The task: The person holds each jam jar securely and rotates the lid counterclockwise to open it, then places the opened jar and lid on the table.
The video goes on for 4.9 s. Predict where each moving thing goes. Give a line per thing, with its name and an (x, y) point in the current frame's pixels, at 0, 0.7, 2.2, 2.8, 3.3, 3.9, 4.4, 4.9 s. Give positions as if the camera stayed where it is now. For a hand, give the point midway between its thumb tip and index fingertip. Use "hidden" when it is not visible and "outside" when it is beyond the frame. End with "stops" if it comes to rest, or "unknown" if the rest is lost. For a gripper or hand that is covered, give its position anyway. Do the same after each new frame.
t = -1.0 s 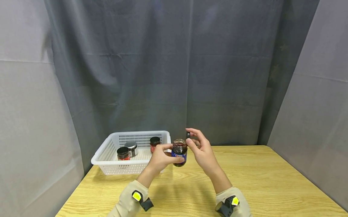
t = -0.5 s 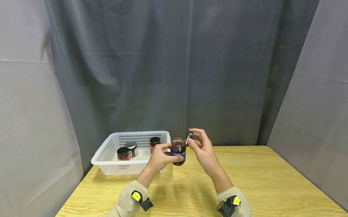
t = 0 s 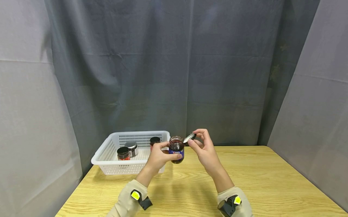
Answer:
blue-label jam jar: (176, 150) (176, 149) (186, 149) (189, 151) (190, 152) (195, 152) (191, 152) (189, 153)
black lid with white underside: (190, 139) (191, 140) (199, 143) (201, 147) (207, 151) (209, 154) (206, 158) (204, 159)
left hand: (184, 149) (184, 149) (193, 147) (197, 149) (198, 151) (202, 151) (198, 151) (195, 152)
right hand: (196, 136) (196, 141) (203, 148) (206, 151) (212, 154) (214, 157) (212, 160) (209, 160)

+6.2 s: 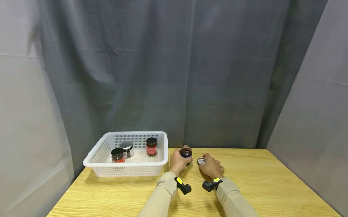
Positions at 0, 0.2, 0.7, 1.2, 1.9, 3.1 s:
left hand: (192, 153) (193, 153) (192, 152) (194, 145) (195, 135) (160, 134)
right hand: (206, 159) (206, 159) (206, 159) (206, 158) (202, 150) (175, 150)

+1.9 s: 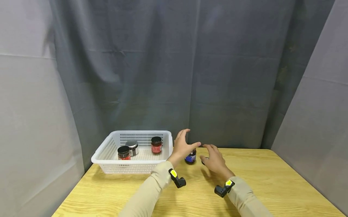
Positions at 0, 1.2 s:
left hand: (199, 135) (165, 133)
right hand: (206, 149) (180, 149)

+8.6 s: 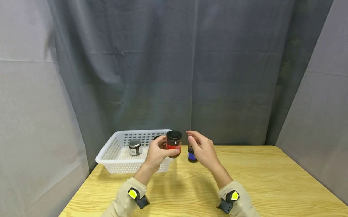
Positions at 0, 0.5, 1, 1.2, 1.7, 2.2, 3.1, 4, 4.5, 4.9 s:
red-label jam jar with black lid: (174, 144) (181, 149) (183, 151) (183, 151) (183, 152) (184, 153) (185, 158) (183, 153) stops
left hand: (181, 142) (188, 146) (188, 150) (188, 150) (188, 152) (189, 155) (192, 156) (190, 152) stops
right hand: (192, 134) (189, 137) (186, 140) (186, 141) (186, 143) (186, 146) (188, 150) (187, 144) stops

